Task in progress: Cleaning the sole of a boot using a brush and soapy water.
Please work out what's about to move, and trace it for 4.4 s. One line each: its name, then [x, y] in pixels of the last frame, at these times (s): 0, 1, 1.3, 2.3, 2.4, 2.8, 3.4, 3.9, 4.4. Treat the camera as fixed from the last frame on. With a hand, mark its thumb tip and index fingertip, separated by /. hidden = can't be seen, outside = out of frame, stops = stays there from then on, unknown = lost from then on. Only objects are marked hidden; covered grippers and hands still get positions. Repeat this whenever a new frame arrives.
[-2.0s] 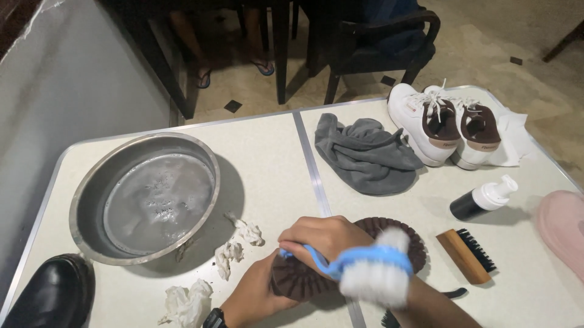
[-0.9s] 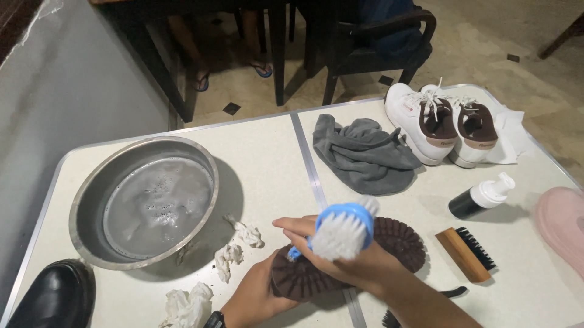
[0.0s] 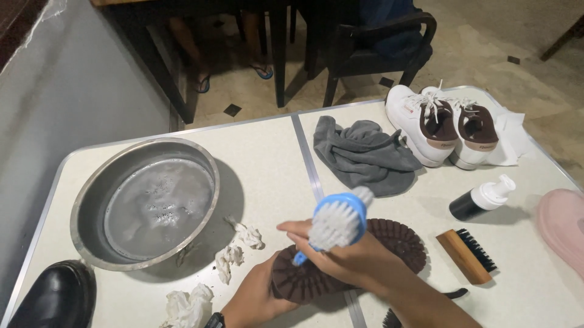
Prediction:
blue scrub brush with white bristles: [328, 231] [336, 217] [338, 207] [340, 233] [334, 233] [333, 249] [342, 278] [329, 304] [314, 295]
left hand: [308, 296]/[305, 257] [307, 295]/[304, 252] [306, 296]/[301, 254] [305, 297]/[304, 257] [305, 297]/[303, 260] [306, 297]/[302, 263] [305, 297]/[304, 271] [305, 302]/[302, 277] [307, 303]/[306, 270]
right hand: [297, 245]/[284, 224] [304, 243]/[287, 237] [308, 236]/[291, 230] [297, 241]/[284, 228] [298, 246]/[286, 229] [288, 246]/[272, 232] [280, 260]/[260, 249] [277, 274]/[252, 261] [265, 275]/[255, 257]

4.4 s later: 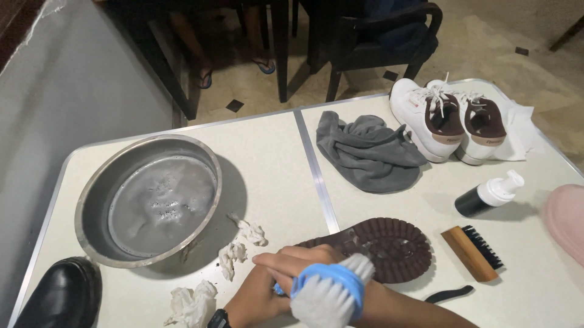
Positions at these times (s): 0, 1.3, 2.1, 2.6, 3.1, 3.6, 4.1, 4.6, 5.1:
blue scrub brush with white bristles: [318, 292] [293, 235] [284, 278] [289, 249] [281, 245] [293, 237] [302, 246] [335, 233] [310, 212]
left hand: [311, 299]/[310, 266] [314, 296]/[309, 271] [298, 294]/[294, 280] [312, 297]/[309, 258] [301, 296]/[302, 276] [311, 295]/[305, 261] [314, 293]/[308, 266] [307, 270]/[312, 278] [302, 289]/[299, 245]
right hand: [268, 271]/[259, 253] [304, 252]/[307, 259] [295, 272]/[296, 279] [293, 267]/[289, 268] [296, 269]/[303, 277] [300, 249]/[296, 248] [297, 256]/[297, 256] [296, 248]/[279, 242] [291, 233]/[278, 220]

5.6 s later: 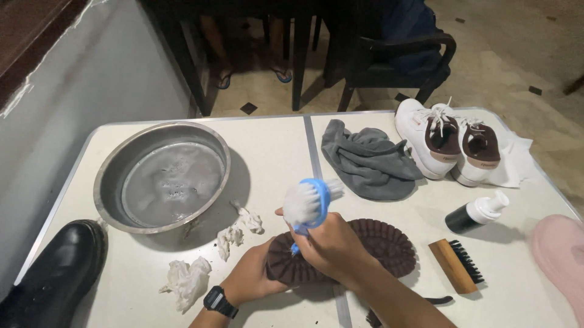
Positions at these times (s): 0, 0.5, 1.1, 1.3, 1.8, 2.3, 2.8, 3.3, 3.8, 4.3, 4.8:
blue scrub brush with white bristles: [305, 215] [349, 214] [347, 261] [310, 210] [338, 236] [326, 218] [326, 223] [319, 212] [300, 197] [296, 193] [304, 191]
right hand: [290, 230]/[277, 216] [292, 216]/[281, 208] [284, 235]/[267, 221] [290, 231]/[294, 229] [293, 223]/[281, 211] [301, 220]/[299, 214] [307, 220]/[298, 211] [303, 218]/[289, 204] [298, 221]/[292, 216] [295, 221]/[299, 223] [296, 218]/[302, 225]

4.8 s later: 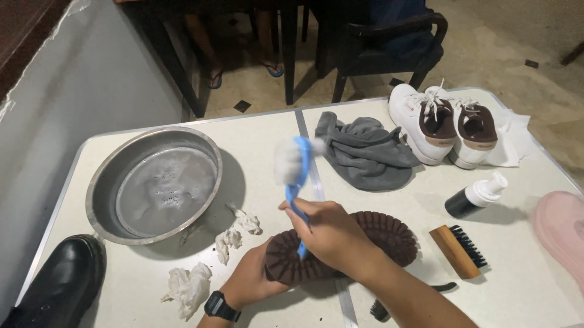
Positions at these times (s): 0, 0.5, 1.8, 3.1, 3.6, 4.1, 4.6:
blue scrub brush with white bristles: [294, 185] [309, 190] [307, 221] [290, 214] [306, 247] [295, 234] [282, 227]
left hand: [298, 279]/[297, 238] [298, 278]/[296, 239] [297, 279]/[295, 245] [297, 280]/[295, 247] [296, 280]/[287, 261] [296, 280]/[292, 254] [295, 283]/[288, 264]
right hand: [288, 212]/[295, 219] [295, 203]/[285, 199] [284, 225]/[273, 208] [289, 237]/[270, 221] [281, 249]/[263, 231] [285, 252]/[271, 238] [290, 245]/[287, 243]

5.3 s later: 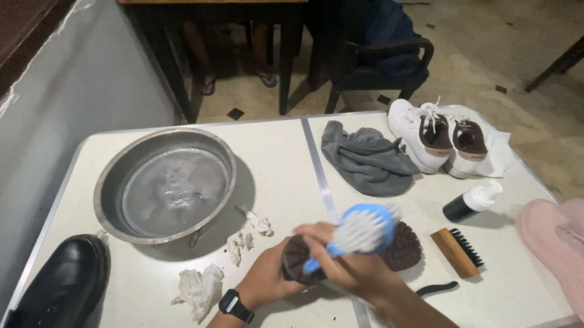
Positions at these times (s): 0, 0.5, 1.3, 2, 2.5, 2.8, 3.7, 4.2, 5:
blue scrub brush with white bristles: [350, 239] [363, 224] [341, 205] [380, 227] [355, 222] [363, 219] [346, 260] [347, 257] [352, 230]
right hand: [313, 247]/[297, 232] [316, 238]/[311, 232] [316, 224]/[307, 219] [321, 236]/[303, 231] [318, 233]/[302, 232] [325, 236]/[314, 236] [303, 253]/[313, 258] [302, 256]/[313, 262] [322, 246]/[322, 244]

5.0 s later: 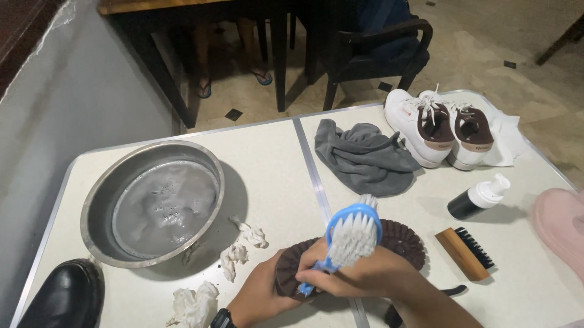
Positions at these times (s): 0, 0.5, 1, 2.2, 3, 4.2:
blue scrub brush with white bristles: [343, 246] [332, 246] [340, 238] [339, 229] [330, 235] [330, 238]
right hand: [311, 266]/[311, 263] [294, 275]/[308, 274] [306, 261]/[325, 267] [316, 257]/[327, 253] [310, 270]/[316, 258] [312, 260]/[326, 254]

